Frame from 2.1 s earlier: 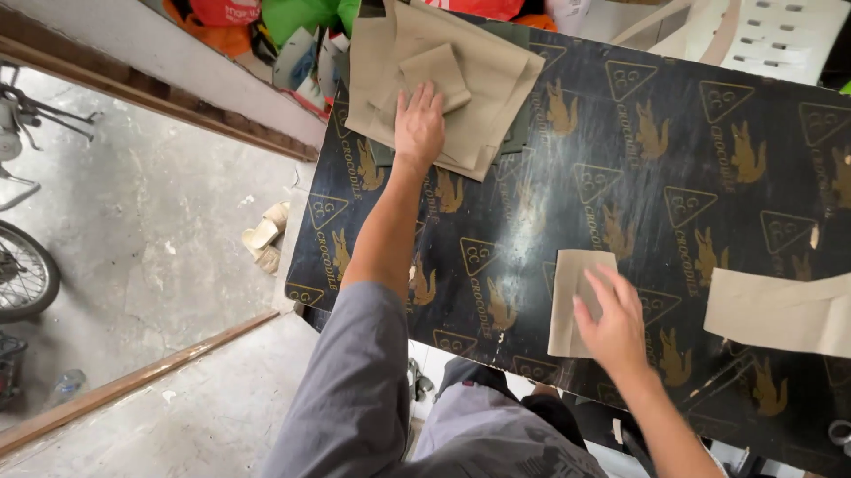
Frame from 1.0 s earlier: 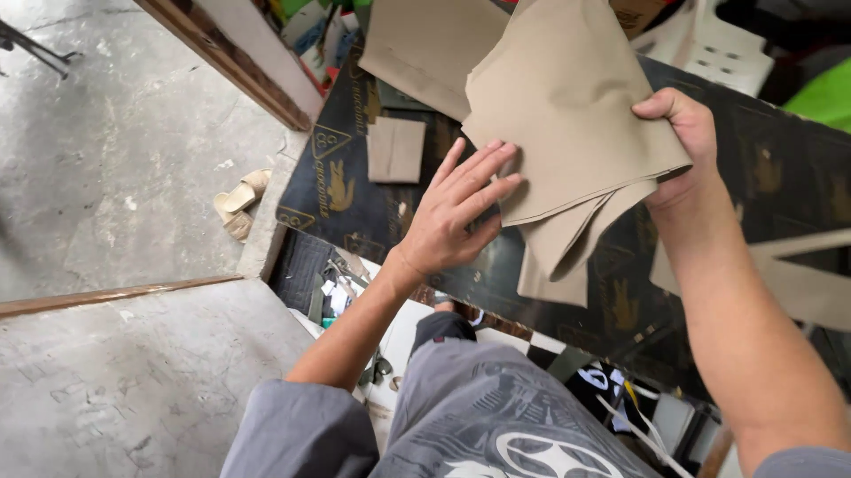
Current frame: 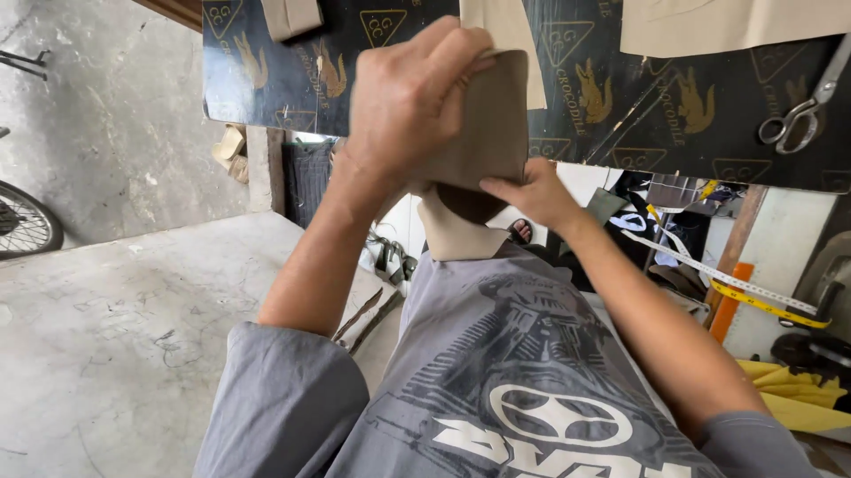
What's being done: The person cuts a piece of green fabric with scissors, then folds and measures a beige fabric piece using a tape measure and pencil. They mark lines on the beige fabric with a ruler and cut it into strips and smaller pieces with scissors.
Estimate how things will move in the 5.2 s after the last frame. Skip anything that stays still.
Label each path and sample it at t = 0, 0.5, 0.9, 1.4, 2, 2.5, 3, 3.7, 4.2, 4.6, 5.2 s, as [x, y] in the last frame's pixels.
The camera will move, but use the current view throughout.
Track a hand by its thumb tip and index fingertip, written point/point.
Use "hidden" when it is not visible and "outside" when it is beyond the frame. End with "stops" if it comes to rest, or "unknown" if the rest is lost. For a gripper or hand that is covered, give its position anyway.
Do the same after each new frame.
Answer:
large beige fabric piece: [476, 146] [473, 103] [468, 87] [467, 89] [473, 79] [469, 78] stops
left hand: [458, 54]/[481, 52] outside [453, 12]/[445, 2] [455, 20]/[447, 19] outside [454, 7]/outside [444, 2]/[449, 0] [444, 0]/outside [463, 18]/outside [518, 55]/[505, 10] [517, 43]/[508, 4]
right hand: [484, 185]/[492, 193] [498, 147]/[496, 158] [497, 140]/[501, 154] [503, 147]/[499, 161] [507, 149]/[503, 169] [499, 129]/[498, 142] [508, 124]/[519, 147] [516, 116]/[529, 138] [518, 122]/[537, 141] [521, 116]/[534, 142] [531, 120]/[531, 147]

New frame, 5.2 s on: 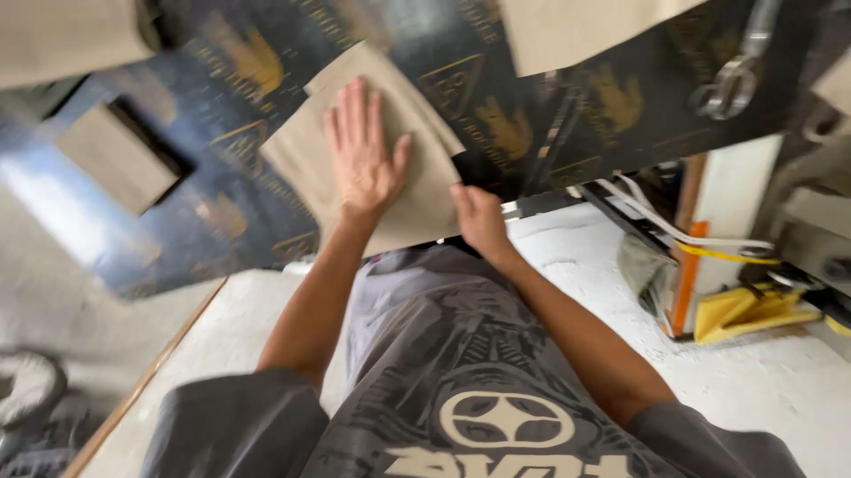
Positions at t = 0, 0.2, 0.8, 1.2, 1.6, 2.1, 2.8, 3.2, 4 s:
large beige fabric piece: [366, 166] [375, 150] [345, 166] [348, 169] [347, 169] [342, 170] stops
metal scissors: [742, 64] [742, 64] [746, 58] [666, 128] [460, 220] [452, 212] [447, 207] [440, 197] [416, 161]
left hand: [407, 135]/[376, 92] [411, 136]/[372, 89] [398, 139]/[365, 88] [399, 140]/[366, 87] [393, 136]/[366, 87] [394, 138]/[378, 90] [393, 139]/[378, 93] [386, 137]/[370, 89] [382, 137]/[358, 89]
right hand: [456, 188]/[467, 212] [521, 168]/[513, 166] [729, 94]/[748, 81] [644, 162]/[649, 148] [469, 251]/[470, 265] [442, 246]/[466, 248] [434, 237]/[464, 244] [432, 229]/[460, 240] [404, 195]/[447, 198]

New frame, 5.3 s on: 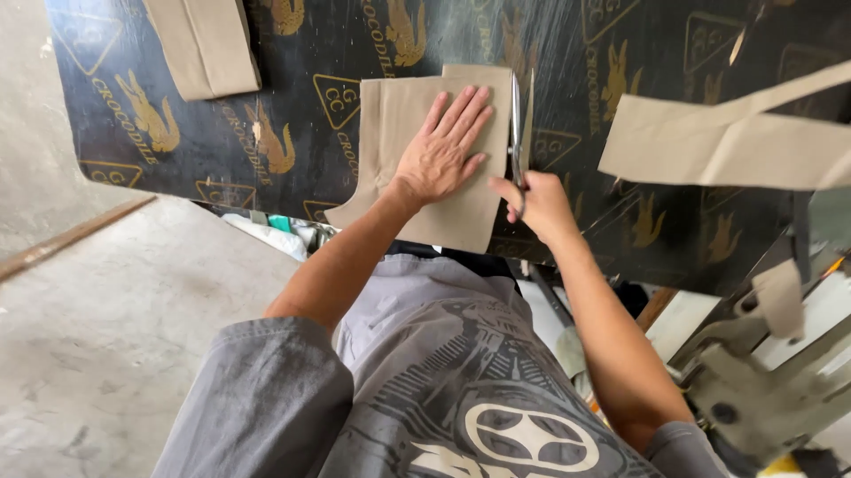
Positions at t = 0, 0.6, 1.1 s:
large beige fabric piece: [428, 159] [416, 176] [419, 172]
metal scissors: [516, 149] [557, 135] [551, 133]
left hand: [489, 158]/[493, 104] [477, 201]/[482, 163] [480, 202]/[480, 161]
right hand: [491, 181]/[511, 202] [583, 177]/[610, 155] [577, 175]/[617, 137]

